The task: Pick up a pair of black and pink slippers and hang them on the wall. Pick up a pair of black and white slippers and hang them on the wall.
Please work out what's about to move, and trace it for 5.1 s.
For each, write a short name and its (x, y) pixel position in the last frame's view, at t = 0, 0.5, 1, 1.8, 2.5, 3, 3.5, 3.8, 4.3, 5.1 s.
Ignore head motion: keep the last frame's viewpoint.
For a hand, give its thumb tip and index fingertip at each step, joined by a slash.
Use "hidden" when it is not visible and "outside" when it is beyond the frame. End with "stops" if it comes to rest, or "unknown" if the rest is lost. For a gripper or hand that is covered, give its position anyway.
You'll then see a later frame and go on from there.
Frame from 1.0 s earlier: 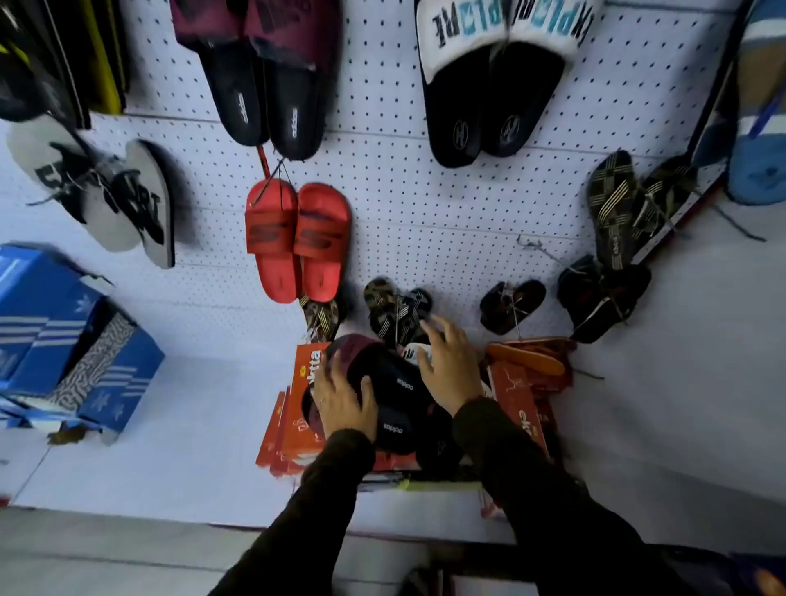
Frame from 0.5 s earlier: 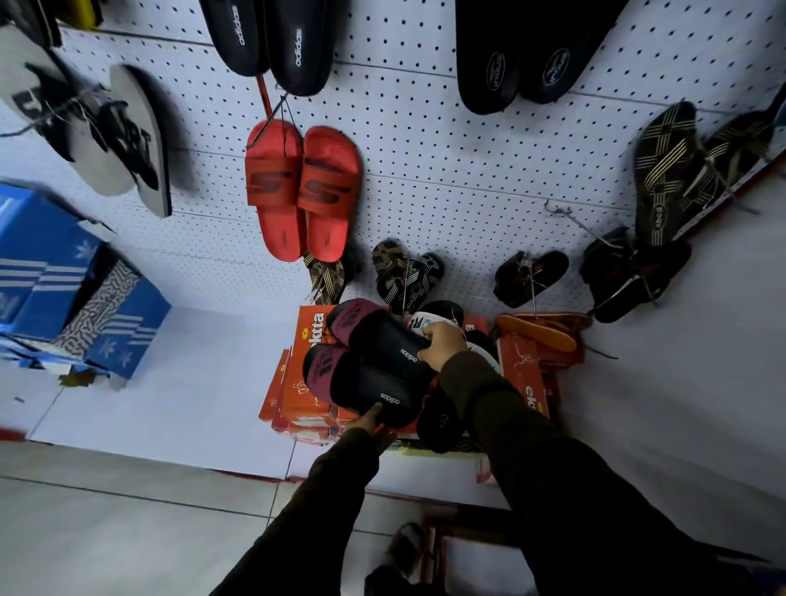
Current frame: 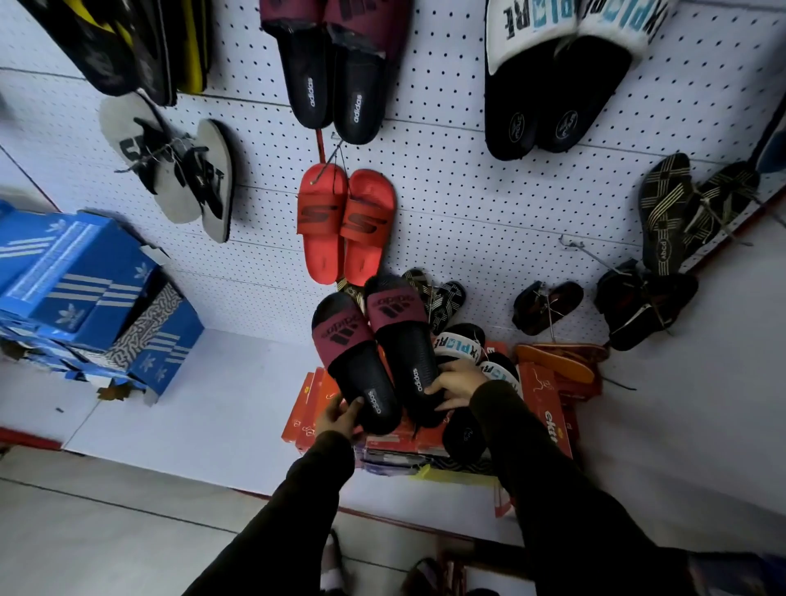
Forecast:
black and pink Adidas slippers pair: (378, 351) (338, 200) outside (302, 34) (311, 32) stops
black and white Explore slippers pair: (473, 383) (473, 383) (473, 383) (473, 383) (462, 378) (471, 382) (476, 371) (493, 316) (574, 143) (607, 48)
left hand: (363, 399)/(351, 393) (307, 262)/(296, 244) (229, 77)/(211, 56) (272, 128)/(259, 118) (409, 359)/(402, 342) (440, 393)/(423, 389) (439, 388)/(428, 392) (450, 344)/(435, 343) (485, 207)/(472, 204) (527, 118)/(510, 119)
right hand: (428, 396)/(423, 378) (396, 281)/(405, 256) (355, 116)/(371, 85) (353, 154)/(374, 143) (467, 378)/(492, 370) (473, 442)/(486, 420) (488, 425)/(496, 410) (509, 378)/(520, 353) (578, 247)/(608, 214) (617, 162)/(640, 134)

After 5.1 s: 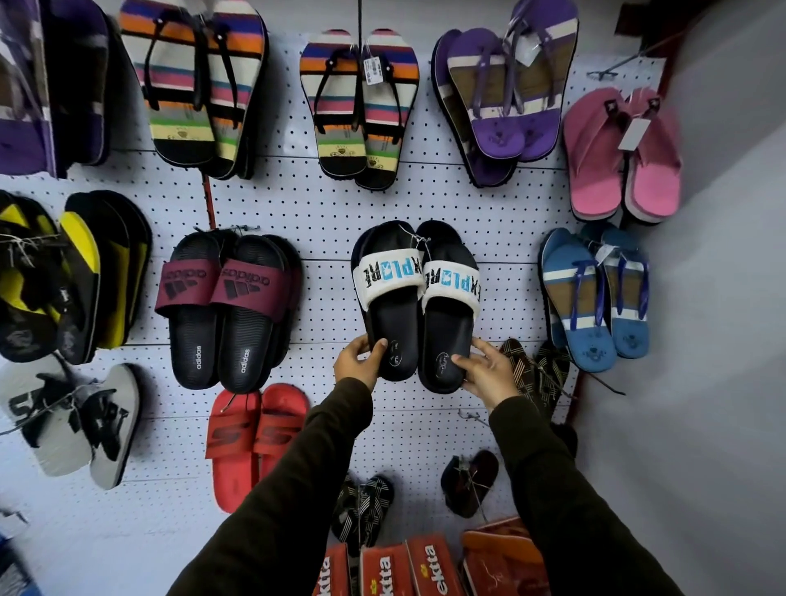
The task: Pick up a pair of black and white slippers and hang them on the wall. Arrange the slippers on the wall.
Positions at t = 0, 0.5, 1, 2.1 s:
black and white Explore slippers pair: (418, 304) (416, 288) (404, 291) (386, 291)
left hand: (387, 341)/(378, 340) (414, 314)/(401, 276) (385, 309)/(374, 275) (198, 318)/(185, 284)
right hand: (455, 361)/(466, 339) (434, 315)/(446, 279) (417, 315)/(435, 283) (234, 327)/(240, 289)

